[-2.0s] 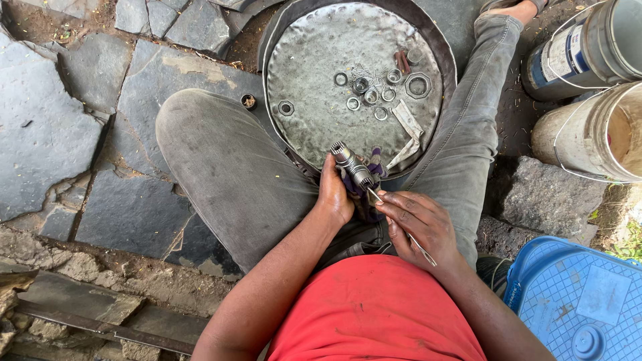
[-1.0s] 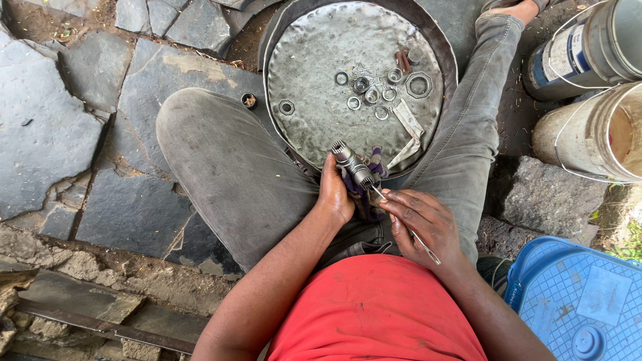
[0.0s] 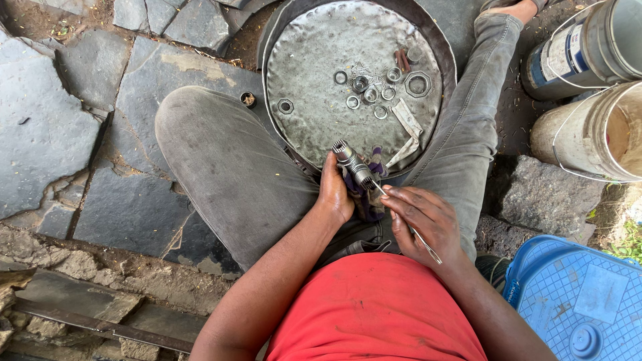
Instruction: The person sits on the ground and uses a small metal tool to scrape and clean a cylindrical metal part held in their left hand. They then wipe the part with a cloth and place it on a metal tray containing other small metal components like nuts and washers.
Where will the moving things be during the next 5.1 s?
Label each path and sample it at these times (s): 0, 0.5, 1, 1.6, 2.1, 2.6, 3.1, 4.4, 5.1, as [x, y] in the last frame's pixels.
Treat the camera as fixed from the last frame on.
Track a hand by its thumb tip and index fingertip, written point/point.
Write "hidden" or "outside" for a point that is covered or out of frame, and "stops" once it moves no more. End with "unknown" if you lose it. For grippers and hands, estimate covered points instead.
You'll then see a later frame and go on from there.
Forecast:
steel universal joint cross: [352, 164] [353, 165] [354, 164] [355, 165] [355, 164] [355, 165] [355, 164] [361, 169] [354, 178]
thin metal pick tool: [406, 222] [404, 223] [403, 221] [402, 222] [401, 223] [400, 224] [400, 223] [391, 182] [406, 189]
dirty purple cloth: [372, 173] [372, 174] [374, 172] [374, 173] [374, 173] [374, 173] [374, 173] [367, 207] [385, 204]
left hand: [330, 151]/[354, 154] [330, 153]/[352, 156] [332, 151]/[354, 154] [333, 152]/[354, 155] [333, 151]/[353, 154] [333, 150]/[353, 155] [332, 151]/[354, 154] [341, 155]/[361, 155] [347, 150]/[366, 165]
right hand: [394, 211]/[384, 199] [391, 212]/[381, 200] [390, 210]/[380, 198] [391, 211]/[379, 197] [389, 213]/[378, 198] [388, 213]/[376, 199] [388, 214]/[377, 201] [362, 199]/[374, 156] [391, 201]/[383, 177]

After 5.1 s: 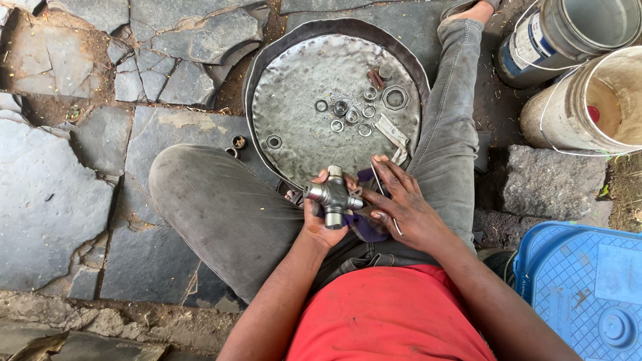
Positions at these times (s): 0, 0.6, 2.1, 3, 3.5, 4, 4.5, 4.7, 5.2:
steel universal joint cross: [334, 197] [332, 197] [332, 192] [391, 182] [332, 191] [336, 200] [340, 194] [343, 193] [338, 188]
thin metal pick tool: [385, 199] hidden hidden hidden hidden [388, 205] [364, 231] [372, 230] [396, 227]
dirty purple cloth: [367, 217] [361, 177] [358, 198] [366, 210] [362, 198] [363, 214] [364, 192] [364, 196] [364, 200]
left hand: [323, 172]/[344, 182] [319, 174]/[337, 179] [312, 180]/[332, 173] [353, 175]/[373, 177] [313, 173]/[337, 182] [328, 172]/[358, 179] [317, 176]/[350, 181] stops
right hand: [374, 212]/[361, 191] [376, 217]/[380, 214] [352, 218]/[346, 178] [403, 164]/[396, 166] [385, 160]/[374, 167] [373, 194]/[360, 186] [353, 225]/[358, 210] [358, 219]/[361, 208] [386, 224]/[378, 217]

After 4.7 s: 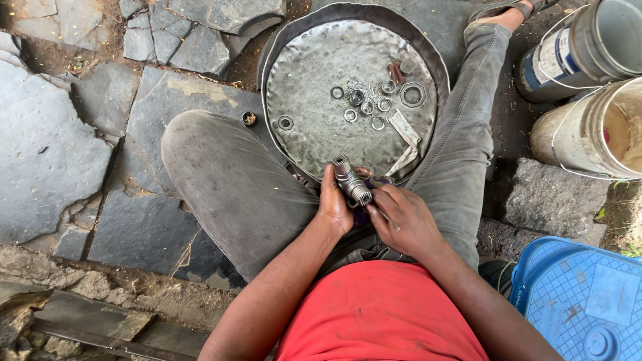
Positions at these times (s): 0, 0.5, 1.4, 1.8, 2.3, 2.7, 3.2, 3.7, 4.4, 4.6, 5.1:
thin metal pick tool: [384, 223] [414, 222] [402, 229] stops
right hand: [370, 209]/[374, 199] [403, 218]/[396, 210] [379, 214]/[372, 202] stops

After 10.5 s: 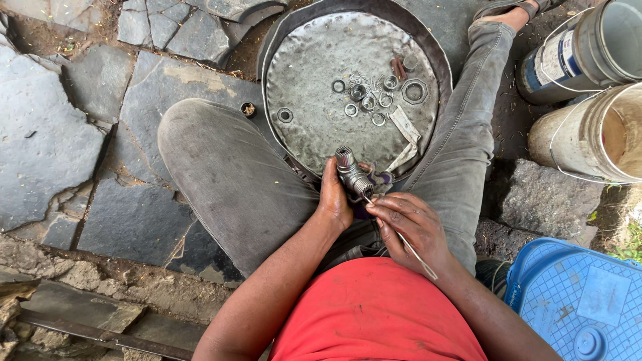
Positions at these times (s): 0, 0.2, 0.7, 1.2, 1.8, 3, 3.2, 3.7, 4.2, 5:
thin metal pick tool: [400, 237] [400, 236] [400, 237] [400, 236] [400, 235] [411, 216] [427, 221] [409, 229] [405, 230] [405, 235]
right hand: [379, 219]/[369, 206] [379, 218]/[369, 205] [378, 220]/[369, 206] [378, 219]/[370, 205] [379, 218]/[370, 204] [390, 205]/[392, 200] [404, 209]/[405, 204] [386, 216]/[381, 204] stops

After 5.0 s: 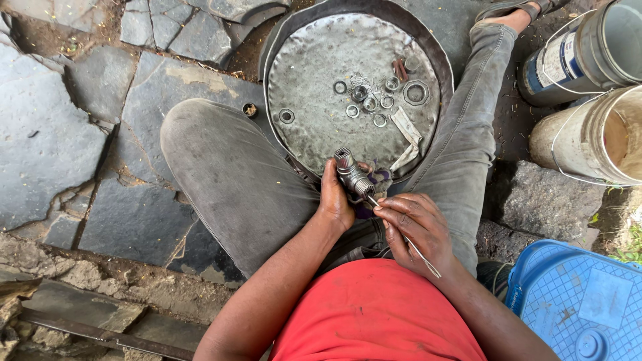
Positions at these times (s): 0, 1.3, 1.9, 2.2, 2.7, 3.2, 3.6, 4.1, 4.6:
steel universal joint cross: [354, 173] [356, 174] [356, 175] [357, 175] [357, 176] [364, 174] [368, 178] stops
thin metal pick tool: [404, 236] [404, 237] [404, 236] [406, 234] [406, 236] [437, 183] [439, 172] [437, 180] [438, 180]
dirty purple cloth: [378, 186] [380, 185] [380, 185] [380, 183] [380, 184] [365, 204] stops
left hand: [330, 158]/[360, 165] [332, 158]/[360, 165] [333, 158]/[361, 165] [334, 158]/[361, 165] [335, 158]/[362, 165] [353, 153]/[370, 163] [358, 158]/[371, 167] stops
right hand: [387, 220]/[378, 208] [385, 219]/[376, 208] [385, 219]/[378, 209] [388, 216]/[380, 205] [388, 217]/[380, 208] [420, 179]/[412, 174] [420, 173]/[411, 173] [415, 178]/[408, 177] [414, 177]/[407, 176]

